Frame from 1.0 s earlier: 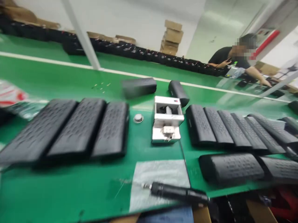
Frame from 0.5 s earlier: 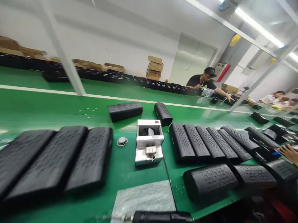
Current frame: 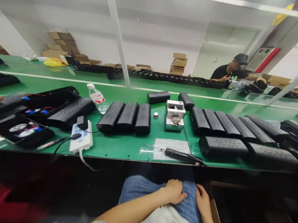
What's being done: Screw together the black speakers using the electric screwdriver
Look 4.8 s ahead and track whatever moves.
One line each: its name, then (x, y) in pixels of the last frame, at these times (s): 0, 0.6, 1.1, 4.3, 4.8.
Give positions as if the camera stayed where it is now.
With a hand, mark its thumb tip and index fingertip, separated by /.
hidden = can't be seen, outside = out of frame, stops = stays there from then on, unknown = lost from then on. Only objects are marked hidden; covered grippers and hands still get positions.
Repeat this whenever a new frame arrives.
black electric screwdriver: (183, 157) (183, 157) (184, 157) (281, 211) (218, 162)
black speaker: (158, 97) (158, 97) (158, 97) (161, 82) (165, 145)
left hand: (186, 198)/(181, 189) (189, 217)/(192, 203) (176, 161)/(177, 152) (160, 83)/(151, 82) (162, 146)/(165, 141)
right hand: (194, 181)/(194, 187) (188, 170)/(186, 173) unknown

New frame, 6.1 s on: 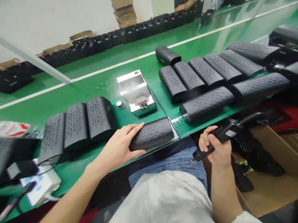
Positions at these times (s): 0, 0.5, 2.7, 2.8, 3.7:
black electric screwdriver: (220, 138) (188, 134) (184, 133) (183, 132) hidden
black speaker: (150, 135) (147, 139) (142, 139) (146, 139) (147, 146)
left hand: (145, 149)/(144, 124) (110, 155)/(116, 142) (106, 160)/(101, 130) (125, 150)/(115, 134) (129, 159)/(122, 138)
right hand: (207, 134)/(206, 132) (174, 133)/(179, 121) (168, 132)/(178, 123) (167, 132)/(176, 124) unknown

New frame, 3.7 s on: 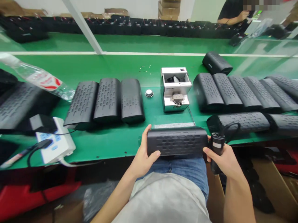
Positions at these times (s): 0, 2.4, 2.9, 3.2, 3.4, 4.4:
black electric screwdriver: hidden (214, 150) (227, 130) (244, 103) (282, 43) (223, 24)
black speaker: (177, 142) (176, 135) (181, 137) stops
left hand: (160, 149)/(150, 126) (155, 142)/(156, 133) (162, 152)/(160, 132) (166, 153)/(159, 124) (169, 152)/(155, 122) (170, 154)/(156, 121)

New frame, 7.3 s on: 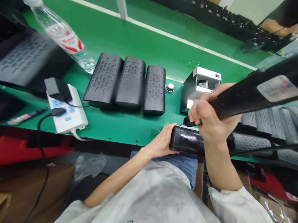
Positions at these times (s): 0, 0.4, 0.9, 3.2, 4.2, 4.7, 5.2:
black electric screwdriver: (235, 100) outside outside hidden outside outside (286, 107)
left hand: (181, 154)/(179, 125) (177, 151)/(178, 123) (178, 152)/(179, 124) (185, 122)/(176, 98) (174, 117)/(176, 109) (177, 154)/(178, 123) (178, 155)/(179, 125)

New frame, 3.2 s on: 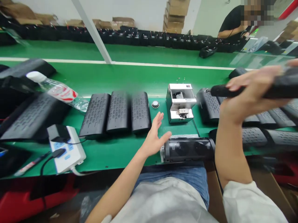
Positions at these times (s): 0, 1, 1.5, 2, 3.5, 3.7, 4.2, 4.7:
black electric screwdriver: hidden (231, 71) (221, 89) (209, 110) (224, 113) (258, 87) (227, 72) (250, 107)
left hand: (170, 133)/(160, 114) (161, 131)/(165, 123) (175, 167)/(167, 135) (175, 168)/(169, 137) (174, 166)/(168, 136) (173, 165)/(166, 133) stops

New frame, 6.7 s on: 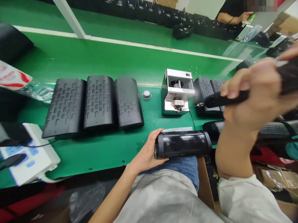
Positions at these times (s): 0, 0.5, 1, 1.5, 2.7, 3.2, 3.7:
black electric screwdriver: (261, 87) (256, 55) (235, 51) outside (286, 96) (257, 98) outside
black speaker: (183, 144) (182, 145) (181, 143) (181, 144) (176, 144) stops
left hand: (166, 158)/(161, 129) (167, 158)/(162, 129) (165, 156)/(159, 128) (166, 155)/(159, 128) (166, 149)/(160, 126) unknown
right hand: (282, 61)/(260, 78) (215, 61)/(235, 51) (200, 57)/(215, 52) (287, 77)/outside (239, 97)/(253, 89) (230, 105)/(236, 108) (277, 104)/(280, 90)

